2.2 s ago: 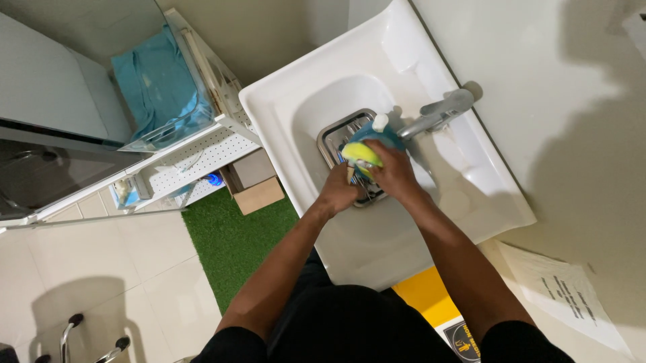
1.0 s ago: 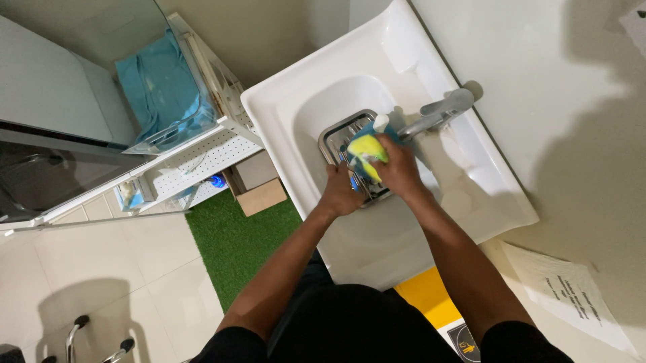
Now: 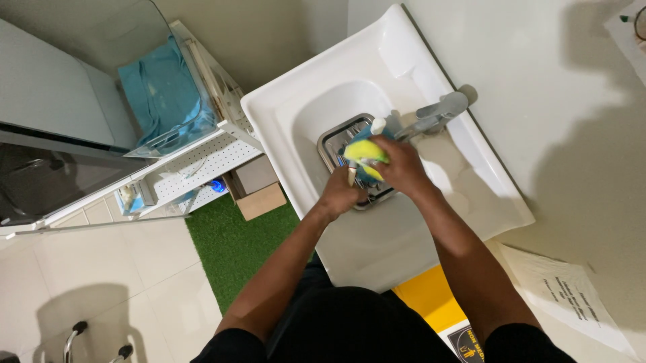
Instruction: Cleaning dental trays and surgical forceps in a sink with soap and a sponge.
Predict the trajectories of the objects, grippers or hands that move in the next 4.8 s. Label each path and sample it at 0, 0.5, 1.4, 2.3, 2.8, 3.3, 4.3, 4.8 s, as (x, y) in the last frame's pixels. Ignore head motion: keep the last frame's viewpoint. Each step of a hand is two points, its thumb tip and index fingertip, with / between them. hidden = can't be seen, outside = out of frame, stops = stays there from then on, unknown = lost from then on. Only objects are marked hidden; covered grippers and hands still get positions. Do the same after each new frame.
yellow sponge: (365, 154) (371, 143) (366, 144) (420, 127) stops
white-handled dental tool: (351, 174) (355, 177) (351, 180) (385, 167) (388, 162) (389, 159) (387, 165) (388, 167)
chrome faucet lever: (440, 107) (440, 107) (440, 107) (445, 102) stops
left hand: (365, 195)/(358, 170) (369, 197)/(369, 174) (365, 197)/(364, 184) (397, 179)/(400, 169) (403, 173)/(400, 160) (402, 171)/(397, 159) (393, 145)/(396, 158) (392, 145)/(387, 153)
right hand: (367, 159)/(370, 138) (372, 155)/(372, 131) (370, 158)/(368, 135) (432, 115)/(425, 103) (438, 117)/(436, 96) (436, 119)/(446, 97) (394, 142)/(392, 146) (395, 145)/(387, 145)

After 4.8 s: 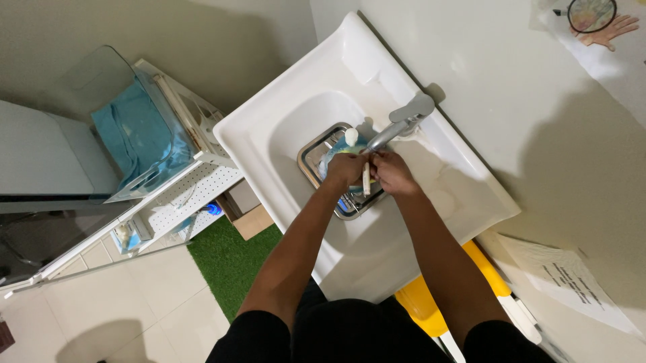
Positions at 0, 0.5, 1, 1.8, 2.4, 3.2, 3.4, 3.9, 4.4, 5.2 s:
white-handled dental tool: (366, 176) (364, 175) (360, 177) (357, 175) (361, 174) (367, 172) (364, 177) (348, 182) (348, 186) (340, 189)
chrome faucet lever: (411, 108) (411, 108) (411, 108) (411, 108) (411, 108) (411, 108) (411, 108) (410, 111) (402, 92) (402, 92)
left hand: (366, 155)/(363, 164) (359, 150)/(362, 152) (363, 156)/(366, 150) (356, 153)/(355, 149) (359, 156)/(363, 149) (365, 154)/(365, 148) (364, 163)/(362, 153) (341, 172)/(340, 150) (334, 188)/(332, 166) (304, 219)/(308, 202)
right hand: (370, 154)/(363, 155) (368, 154)/(363, 151) (370, 154)/(364, 150) (365, 153)/(363, 147) (369, 153)/(368, 142) (371, 156)/(369, 147) (390, 158)/(387, 147) (401, 150)/(388, 122) (394, 197)/(402, 197) (373, 215)/(370, 206)

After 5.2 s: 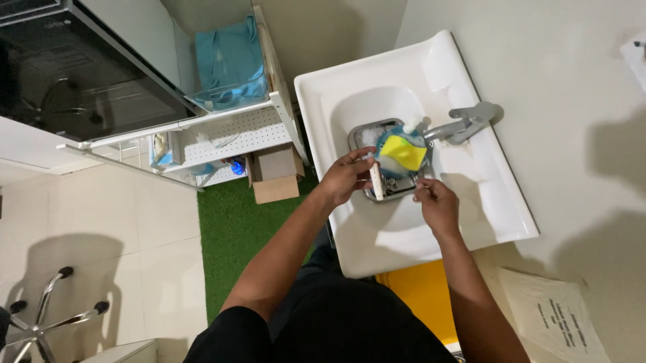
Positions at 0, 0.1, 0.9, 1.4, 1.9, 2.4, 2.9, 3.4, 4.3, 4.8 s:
yellow sponge: (403, 152) (403, 152) (403, 152) (403, 152) (403, 152) (403, 152) (403, 152) (409, 164) (463, 170) (477, 160)
white-handled dental tool: (376, 179) (375, 180) (335, 169) (257, 90) (272, 87) (270, 90) (250, 69) stops
blue soap dispenser bowl with white pump: (401, 151) (401, 151) (401, 151) (401, 151) (401, 151) (401, 151) (401, 151) (407, 163) (460, 169) (476, 159)
left hand: (371, 158)/(376, 150) (370, 159)/(375, 151) (329, 160)/(325, 145) (245, 71)/(238, 63) (257, 63)/(249, 57) (255, 64)/(247, 62) (330, 83)/(331, 75) (389, 157)/(382, 150) (438, 160)/(442, 149) (457, 153)/(464, 137)
right hand: (419, 187)/(419, 181) (421, 184)/(421, 181) (404, 204)/(416, 178) (351, 141)/(350, 128) (256, 46)/(259, 40) (253, 28)/(254, 29) (367, 106)/(366, 104) (420, 166)/(427, 171) (476, 177)/(479, 186) (482, 170)/(485, 182)

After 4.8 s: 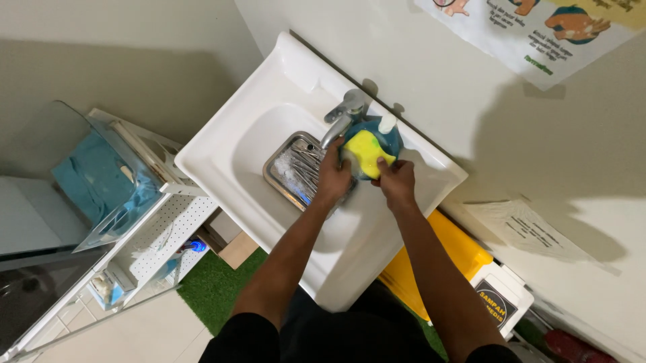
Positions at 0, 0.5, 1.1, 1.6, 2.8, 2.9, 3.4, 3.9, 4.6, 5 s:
yellow sponge: (368, 153) (362, 157) (357, 151) (352, 150) (292, 183) (280, 185) (253, 186) (247, 180) (242, 169) (245, 200)
blue soap dispenser bowl with white pump: (370, 147) (364, 152) (348, 161) stops
thin metal dental probe: hidden hidden hidden hidden (298, 190) (295, 194) (276, 199) (276, 199) (272, 196) (262, 198)
left hand: (347, 160)/(343, 139) (351, 177)/(347, 166) (331, 196)/(327, 185) (305, 187)/(287, 185) (298, 193)/(300, 191) (297, 197)/(299, 196) (281, 206)/(276, 197) (281, 207)/(281, 199) (276, 202)/(278, 194) (270, 193)/(273, 182)
right hand: (380, 157)/(392, 162) (379, 162)/(397, 159) (362, 170)/(360, 151) (360, 170)/(364, 142) (298, 181)/(298, 162) (286, 188)/(282, 165) (263, 186)/(255, 163) (266, 181)/(249, 163) (267, 170)/(251, 150) (273, 201)/(253, 186)

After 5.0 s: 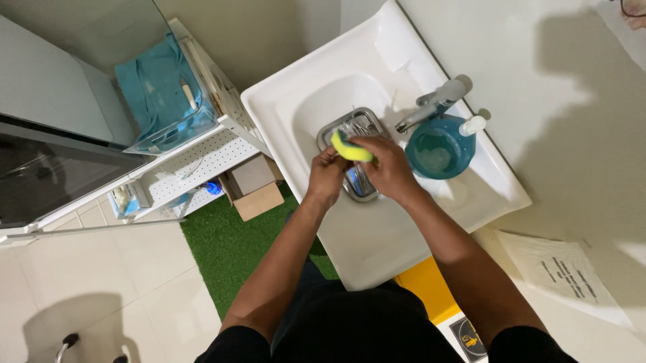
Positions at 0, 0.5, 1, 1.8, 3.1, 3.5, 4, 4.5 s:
yellow sponge: (350, 148) (361, 141) (380, 149) (358, 168) (384, 198) (382, 190) (371, 211) (447, 247)
steel tray of dental instruments: (358, 154) (358, 154) (358, 154) (358, 154) (366, 165) (362, 165) (355, 179) (406, 223)
thin metal dental probe: (338, 154) (352, 131) (346, 136) (350, 142) (339, 133) (342, 123) hidden hidden
left hand: (348, 152)/(353, 142) (344, 131)/(358, 126) (340, 117)/(350, 123) (352, 120)/(360, 126) (339, 131)/(337, 131) (341, 124)/(339, 124) (338, 125)/(335, 127) (361, 191)/(361, 194)
right hand: (362, 159)/(352, 138) (373, 154)/(363, 131) (388, 161)/(387, 136) (372, 180)/(359, 153) (389, 185)/(396, 193) (391, 179)/(392, 177) (381, 201)/(379, 198) (449, 233)/(448, 229)

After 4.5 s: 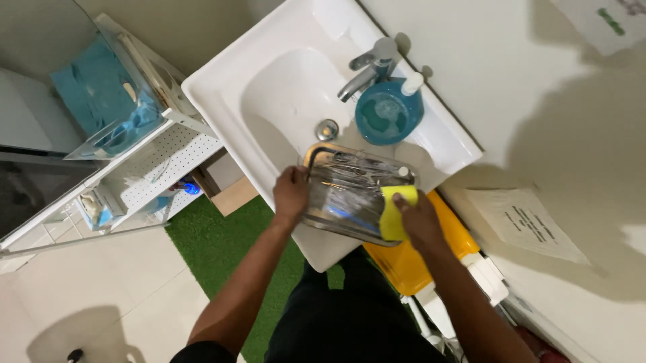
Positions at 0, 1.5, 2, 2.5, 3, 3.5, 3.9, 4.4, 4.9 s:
yellow sponge: (398, 211) (472, 223) (443, 228) (437, 232) (461, 217) (449, 214) (420, 190) (420, 183) (431, 185)
steel tray of dental instruments: (358, 194) (446, 191) (426, 189) (420, 195) (420, 191) (418, 191) (424, 192) (420, 186) (424, 184)
thin metal dental probe: hidden hidden hidden (362, 180) (358, 182) (358, 177) (368, 183) (365, 184) (377, 182)
left hand: (300, 167)/(303, 171) (404, 155)/(401, 156) (376, 162)/(375, 163) (367, 169)/(367, 172) (362, 169)/(363, 175) (360, 165)/(363, 169) (371, 168)/(374, 175) (365, 167)/(371, 175) (381, 162)/(380, 169)
right hand: (397, 196)/(397, 193) (482, 210)/(482, 211) (455, 217)/(455, 215) (448, 221)/(450, 222) (473, 209)/(483, 211) (452, 204)/(476, 205) (425, 177)/(435, 174) (418, 177)/(451, 175) (433, 179)/(468, 178)

